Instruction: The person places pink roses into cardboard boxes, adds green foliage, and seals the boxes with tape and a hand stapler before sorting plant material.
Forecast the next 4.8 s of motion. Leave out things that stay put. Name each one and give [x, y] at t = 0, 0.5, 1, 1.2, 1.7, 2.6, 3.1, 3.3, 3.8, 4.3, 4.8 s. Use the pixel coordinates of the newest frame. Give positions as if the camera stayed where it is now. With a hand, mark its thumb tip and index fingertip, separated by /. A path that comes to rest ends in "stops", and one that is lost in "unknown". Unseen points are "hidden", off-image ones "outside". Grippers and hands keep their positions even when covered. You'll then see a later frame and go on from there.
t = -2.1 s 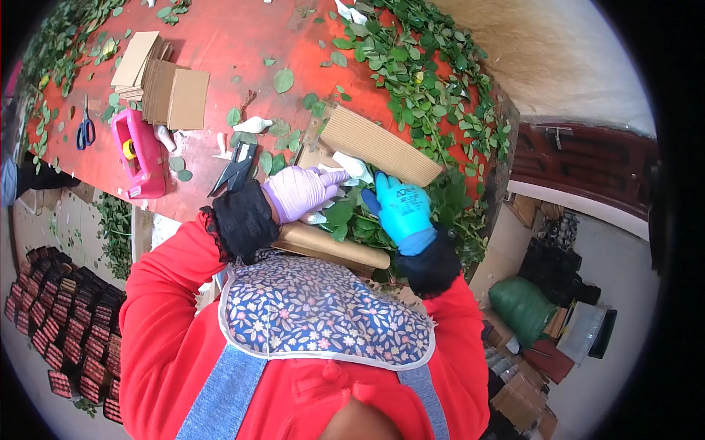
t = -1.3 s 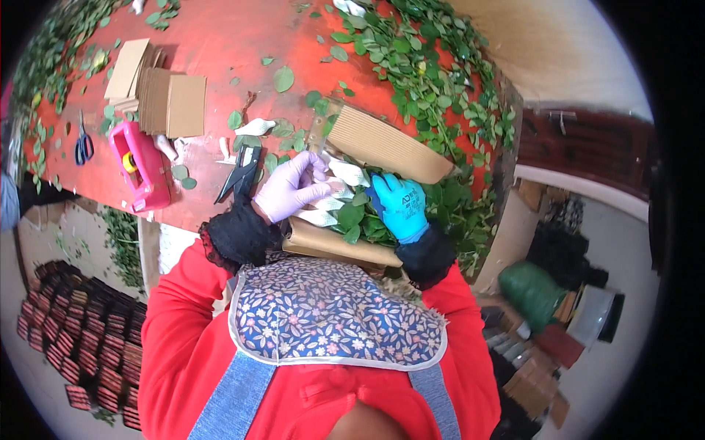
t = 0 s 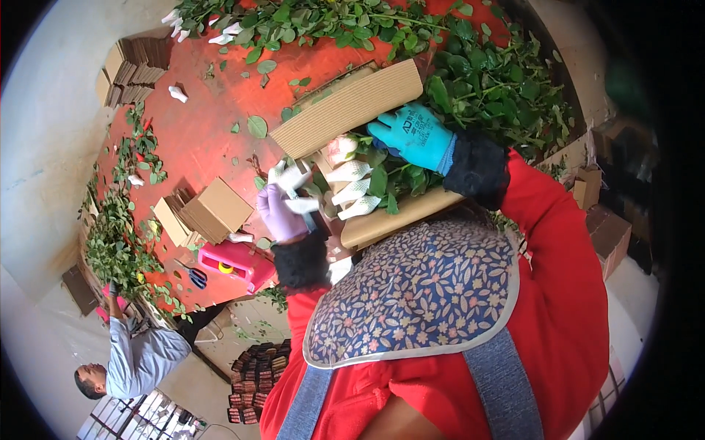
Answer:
white net bud sleeve: [348, 172] [298, 180] hidden hidden hidden hidden hidden hidden hidden hidden hidden
white net bud sleeve: [351, 192] [351, 192] [343, 193] [337, 196] [318, 292] hidden hidden hidden hidden hidden hidden
left hand: [276, 183]/[281, 188] [285, 189]/[296, 193] [331, 200]/[333, 205] [326, 206]/[325, 211] [316, 303]/[310, 304] [310, 257]/[307, 242] [359, 225]/[374, 208] [344, 217]/[357, 202] [340, 184]/[337, 167] [364, 204]/[369, 189] [367, 203]/[376, 190]
right hand: [390, 140]/[373, 126] [401, 159]/[391, 149] [402, 157]/[391, 149] [401, 157]/[391, 150] [405, 163]/[383, 147] [404, 186]/[406, 181] [401, 170]/[404, 167] [411, 170]/[414, 170] [405, 174]/[412, 170] [405, 174]/[408, 170] [394, 159]/[392, 156]

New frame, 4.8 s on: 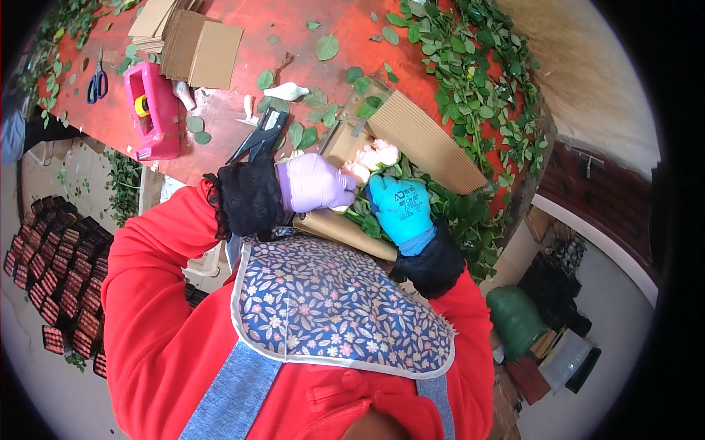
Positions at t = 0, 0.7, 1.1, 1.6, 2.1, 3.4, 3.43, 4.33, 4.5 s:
pink rose: [382, 153] [382, 153] [381, 152] [380, 151] [396, 169] [541, 239] [508, 221] [440, 177] [404, 150]
left hand: [332, 198]/[349, 197] [340, 196]/[359, 187] [353, 184]/[378, 167] [339, 188]/[367, 168] [360, 181]/[366, 163] [327, 189]/[361, 164] [325, 189]/[358, 163] [334, 190]/[361, 167] [333, 191]/[357, 170]
right hand: [378, 192]/[379, 189] [383, 182]/[390, 175] [383, 184]/[388, 179] [395, 175]/[403, 166] [483, 239]/[488, 216] [524, 264]/[529, 258] [506, 259]/[511, 251] [467, 219]/[474, 192] [434, 194]/[432, 161]

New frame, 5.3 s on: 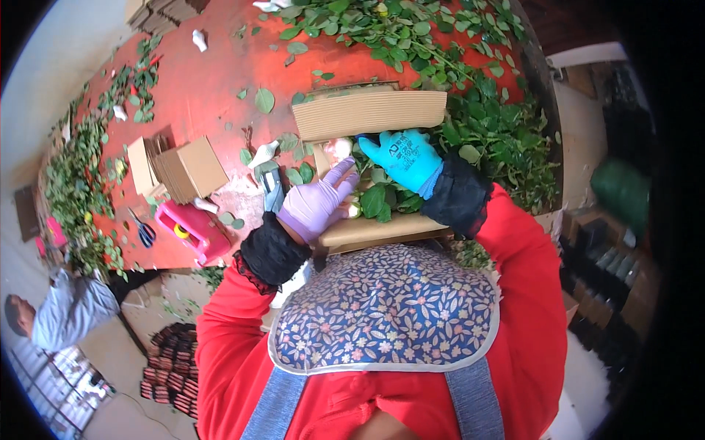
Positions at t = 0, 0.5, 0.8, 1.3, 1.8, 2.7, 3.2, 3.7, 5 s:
left hand: [344, 211]/[356, 177] [341, 213]/[347, 158] [346, 215]/[346, 157] [305, 192]/[311, 170] [284, 180]/[282, 174] [339, 208]/[356, 190] [356, 176]/[359, 172] [342, 185]/[339, 162] [355, 188]/[350, 159]
right hand: [386, 152]/[366, 135] [380, 152]/[364, 133] [384, 165]/[369, 143] [384, 159]/[364, 136] [381, 155]/[367, 135] [371, 163]/[380, 157] [371, 160]/[359, 134] [368, 156]/[362, 134] [385, 194]/[389, 187]

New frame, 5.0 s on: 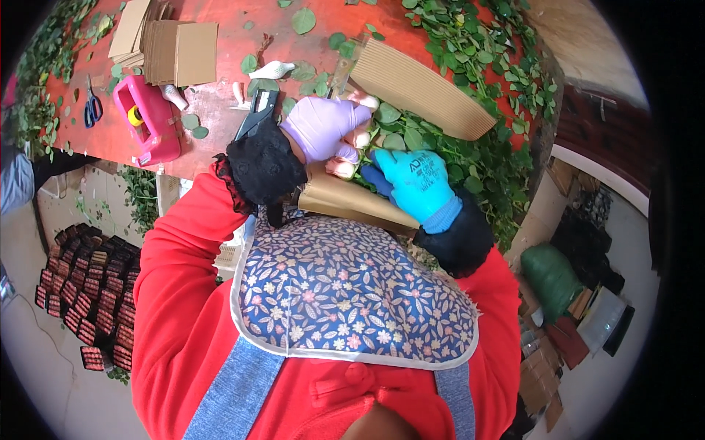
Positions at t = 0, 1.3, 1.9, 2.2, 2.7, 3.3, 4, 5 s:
large corrugated cardboard sheet: [357, 200] [357, 200] [357, 200] [357, 200] [345, 161] [392, 97] [360, 134] [380, 139]
small cardboard piece: [197, 54] [197, 54] [197, 54] [197, 54] [197, 54] [197, 54] [197, 54] [183, 48]
left hand: [351, 149]/[361, 118] [343, 167]/[376, 132] [355, 166]/[376, 134] [356, 158]/[379, 126] [319, 118]/[338, 91] [338, 133]/[368, 124] [309, 120]/[321, 109] [179, 52]/[174, 48]
right hand: [378, 169]/[385, 164] [371, 176]/[374, 174] [393, 152]/[392, 137] [408, 151]/[411, 127] [390, 212]/[397, 198] [457, 95]/[463, 87] [385, 142]/[381, 114] [376, 151]/[375, 122]

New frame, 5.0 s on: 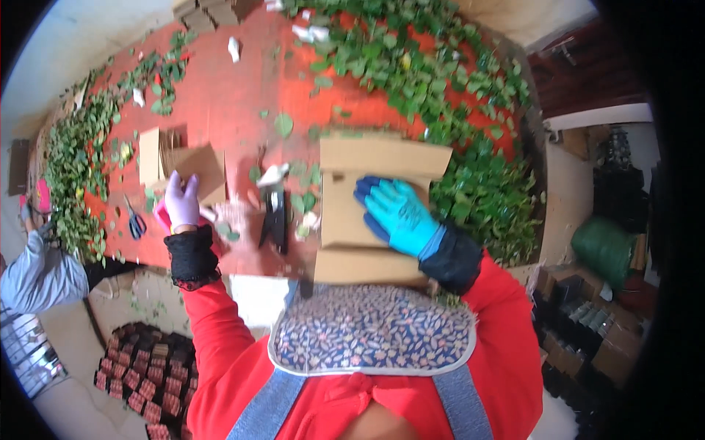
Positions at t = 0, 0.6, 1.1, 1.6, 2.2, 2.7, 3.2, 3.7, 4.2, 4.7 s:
large corrugated cardboard sheet: [372, 206] [394, 215] stops
small cardboard piece: [198, 172] [361, 213] [358, 212] [339, 222] [342, 229] [360, 208] [351, 202] stops
bunch of roses with white net sleeves: hidden hidden hidden hidden hidden [380, 60] [372, 48] [363, 53] [359, 73] [365, 73]
left hand: [196, 176]/[191, 173] [360, 199]/[358, 202] [361, 198]/[350, 195] [334, 209]/[323, 209] [344, 224]/[353, 191] [341, 222]/[340, 196] [352, 213]/[346, 207] [352, 215]/[349, 203] [350, 218]/[348, 202] [347, 231]/[354, 204]
right hand: [372, 216]/[362, 194] [399, 213]/[380, 196] [393, 220]/[388, 205] [368, 228]/[355, 200] [368, 229]/[357, 199] [376, 269]/[363, 246] [390, 73]/[394, 55] [418, 69]/[413, 51] [418, 71]/[408, 56] [439, 52]/[434, 40]

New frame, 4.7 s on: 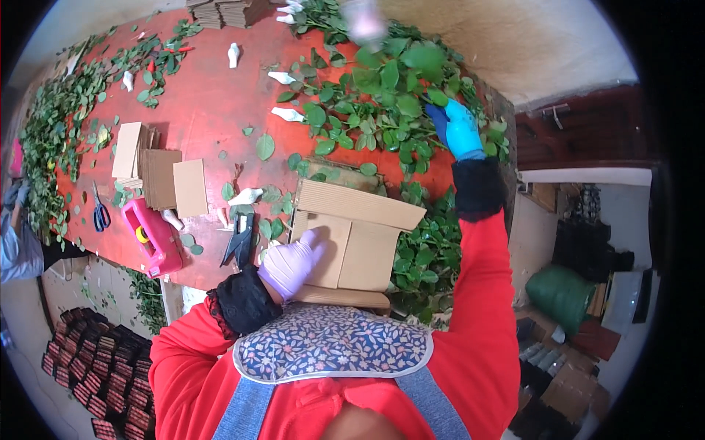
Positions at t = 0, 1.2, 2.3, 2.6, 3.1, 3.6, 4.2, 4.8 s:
bunch of roses with white net sleeves: [358, 113] [335, 112] [391, 262] [389, 257] [369, 268] [360, 267] [362, 256] [360, 260]
left hand: [310, 265]/[321, 241] [319, 258]/[325, 242] [311, 259]/[322, 236] [310, 255]/[315, 235] [313, 271]/[298, 231] [300, 261]/[293, 235] [311, 250]/[304, 236] [308, 274]/[324, 261]
right hand: [434, 109]/[433, 97] [380, 128]/[376, 111] [436, 283]/[429, 279] [436, 268]/[429, 264] [422, 271]/[423, 272] [418, 272]/[422, 265] [328, 291]/[325, 265] [352, 285]/[356, 274]

